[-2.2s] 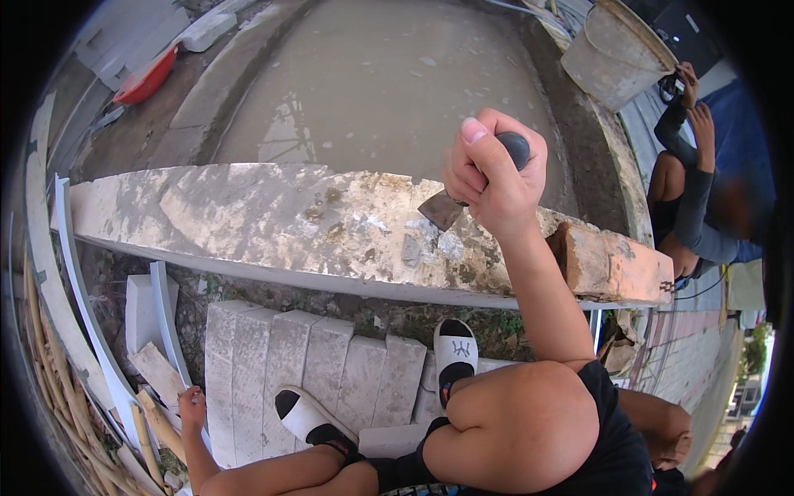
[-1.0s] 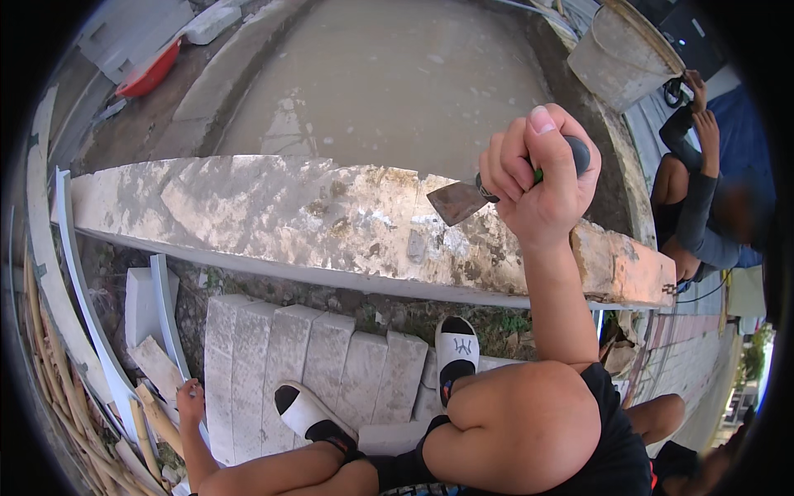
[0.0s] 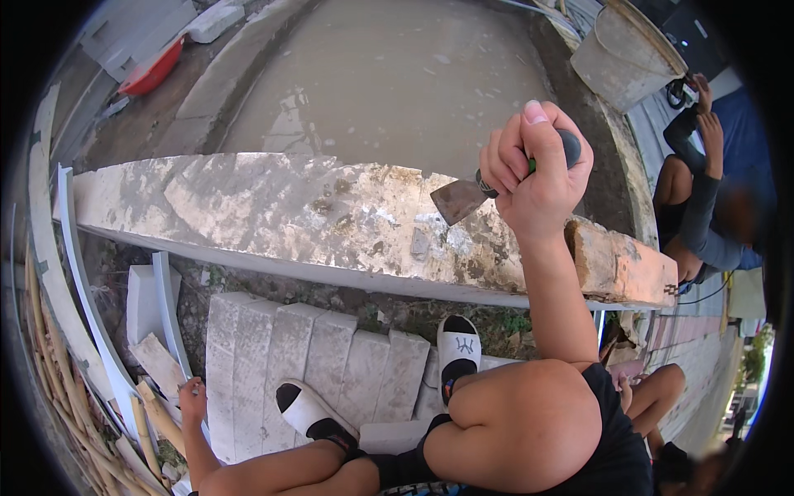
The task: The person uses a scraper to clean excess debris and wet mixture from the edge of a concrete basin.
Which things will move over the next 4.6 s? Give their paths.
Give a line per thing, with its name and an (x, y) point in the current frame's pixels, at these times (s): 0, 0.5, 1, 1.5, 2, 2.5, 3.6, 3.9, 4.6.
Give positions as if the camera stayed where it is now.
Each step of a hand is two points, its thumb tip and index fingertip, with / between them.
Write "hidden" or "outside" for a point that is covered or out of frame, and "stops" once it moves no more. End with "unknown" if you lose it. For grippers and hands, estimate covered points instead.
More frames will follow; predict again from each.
metal scraper with black and green handle: (494, 181) (502, 177) (487, 187) (472, 180) (488, 198) (466, 199) (401, 215) (434, 208) (414, 206)
right hand: (525, 108)/(523, 151) (542, 107)/(539, 157) (533, 112)/(527, 162) (521, 99)/(515, 145) (554, 130)/(544, 186) (464, 143)/(481, 196) (400, 156)/(420, 200) (474, 141)/(479, 197) (466, 149)/(466, 198)

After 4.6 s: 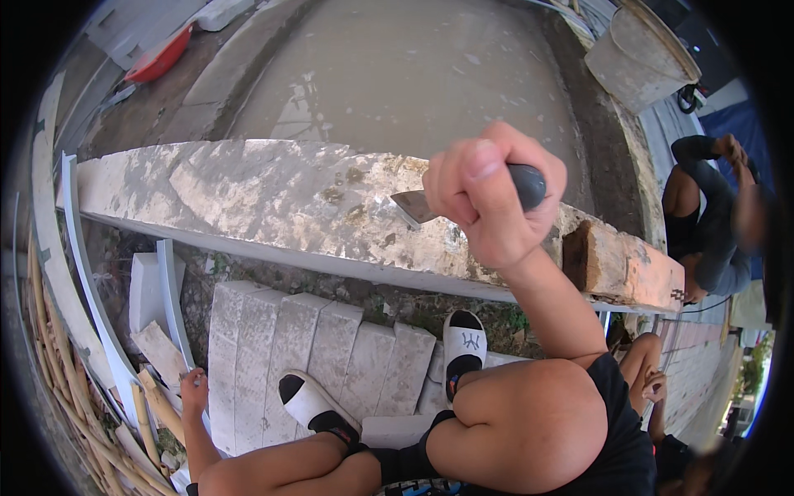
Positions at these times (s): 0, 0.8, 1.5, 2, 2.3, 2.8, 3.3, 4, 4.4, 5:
metal scraper with black and green handle: (448, 200) (492, 220) (465, 214) (490, 187) (497, 149) (461, 151) (486, 221) (524, 217) (530, 205) (528, 213)
small grey concrete chip: hidden hidden (425, 195) (469, 233) stops
right hand: (504, 146)/(499, 195) (647, 222)/(570, 251) (514, 217)/(503, 236) (562, 154)/(528, 191) (593, 99)/(548, 137) (547, 106)/(507, 149) (473, 224)/(507, 234) (606, 156)/(586, 190) (635, 174)/(572, 194) (598, 181)/(580, 207)

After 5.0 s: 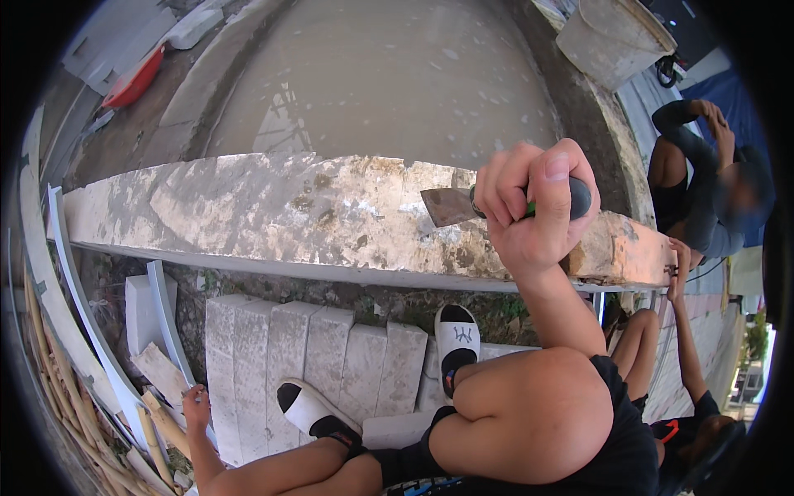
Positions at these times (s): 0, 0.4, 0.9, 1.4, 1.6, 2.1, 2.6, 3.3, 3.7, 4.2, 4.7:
metal scraper with black and green handle: (488, 201) (473, 218) (469, 222) (479, 226) (502, 222) (512, 222) (516, 211) (484, 184) (434, 192) (504, 206) (473, 216)
small grey concrete chip: (426, 224) (426, 224) (426, 224) (426, 224) (426, 224) (426, 224) (426, 224) (426, 224) (419, 217) (432, 230) (441, 230)
right hand: (560, 158)/(545, 189) (504, 200)/(499, 218) (516, 227)/(509, 241) (522, 220)/(512, 237) (569, 251)/(542, 255) (606, 262)/(569, 267) (590, 226)/(574, 235) (546, 172)/(527, 196) (481, 163)/(467, 197) (604, 195)/(562, 215) (511, 210)/(504, 229)

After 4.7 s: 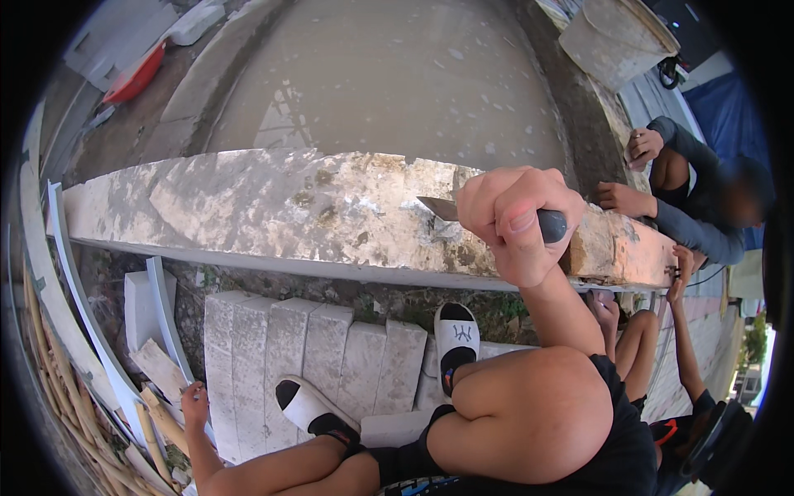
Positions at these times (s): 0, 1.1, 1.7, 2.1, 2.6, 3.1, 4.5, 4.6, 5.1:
metal scraper with black and green handle: (475, 215) (480, 236) (496, 224) (479, 240) (485, 241) (483, 238) (416, 246) (418, 245) (410, 251)
small grey concrete chip: (443, 228) (426, 241) stops
right hand: (513, 209)/(506, 228) (549, 259)/(526, 263) (585, 255)/(549, 264) (553, 272)/(531, 271) (547, 281)/(532, 275) (561, 316)/(533, 287) (470, 325)/(466, 290) (468, 330)/(463, 293) (471, 324)/(462, 292)

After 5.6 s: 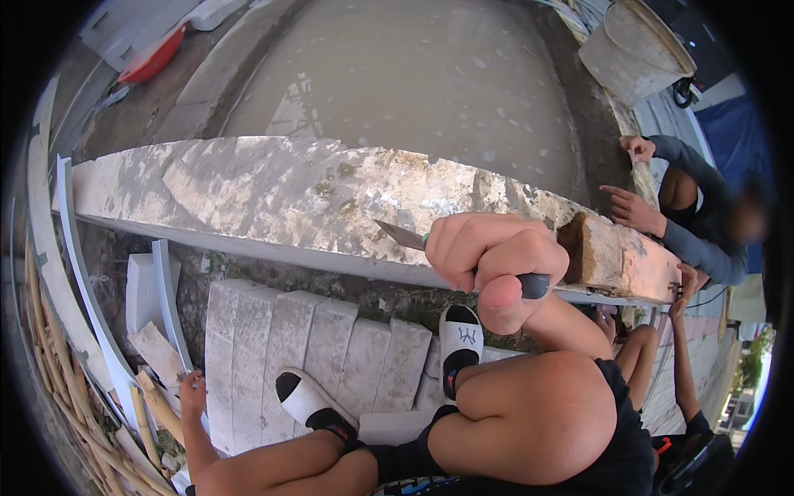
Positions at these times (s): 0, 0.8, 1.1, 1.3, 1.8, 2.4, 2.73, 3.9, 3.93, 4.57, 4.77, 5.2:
metal scraper with black and green handle: (439, 248) (508, 191) (493, 196) (498, 202) (528, 209) (550, 214) (567, 235) (568, 232) (570, 236) (580, 240) (586, 212) (567, 218)
small grey concrete chip: (453, 214) (453, 214) (453, 214) (459, 216) hidden hidden hidden (470, 236) stops
right hand: (509, 304)/(494, 279) (589, 181)/(565, 188) (548, 189)/(531, 198) (564, 206)/(543, 207) (573, 228)/(555, 228) (588, 235)/(574, 240) (577, 239)/(558, 242) (667, 256)/(613, 249) (677, 264)/(619, 255) (679, 280)/(581, 273) (643, 192)/(591, 206) (636, 178)/(592, 216)

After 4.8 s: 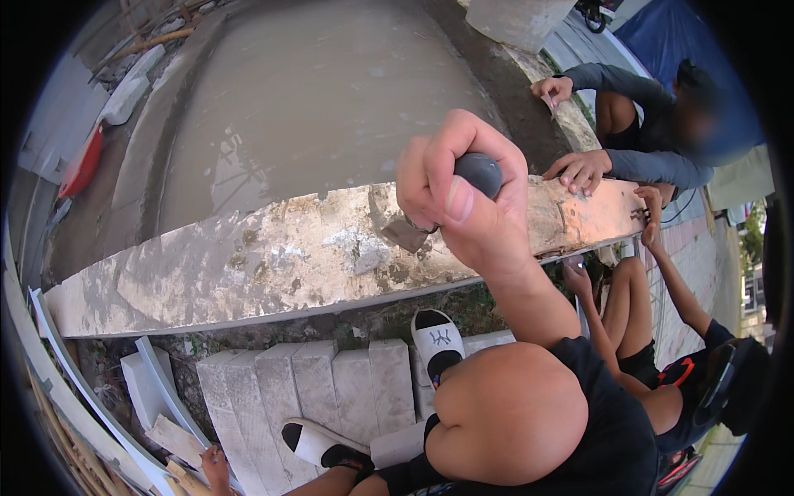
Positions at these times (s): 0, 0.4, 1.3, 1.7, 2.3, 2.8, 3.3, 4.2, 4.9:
metal scraper with black and green handle: (428, 213) (422, 223) (431, 225) (462, 211) (469, 221) (482, 235) (441, 243) (429, 215) (435, 205)
left hand: (220, 452)/(215, 446) (215, 451)/(210, 444) (79, 427)/(68, 428) (69, 375)/(39, 353) (207, 465)/(203, 468) (228, 462)/(210, 458) (239, 463)/(226, 460) (198, 447)/(193, 449) (196, 440)/(191, 442)
right hand: (485, 158)/(447, 197) (498, 137)/(458, 204) (489, 166)/(443, 228) (513, 164)/(467, 222) (520, 179)/(469, 236) (482, 425)/(486, 412) (591, 208)/(515, 242) (533, 196)/(484, 212) (579, 126)/(493, 149)

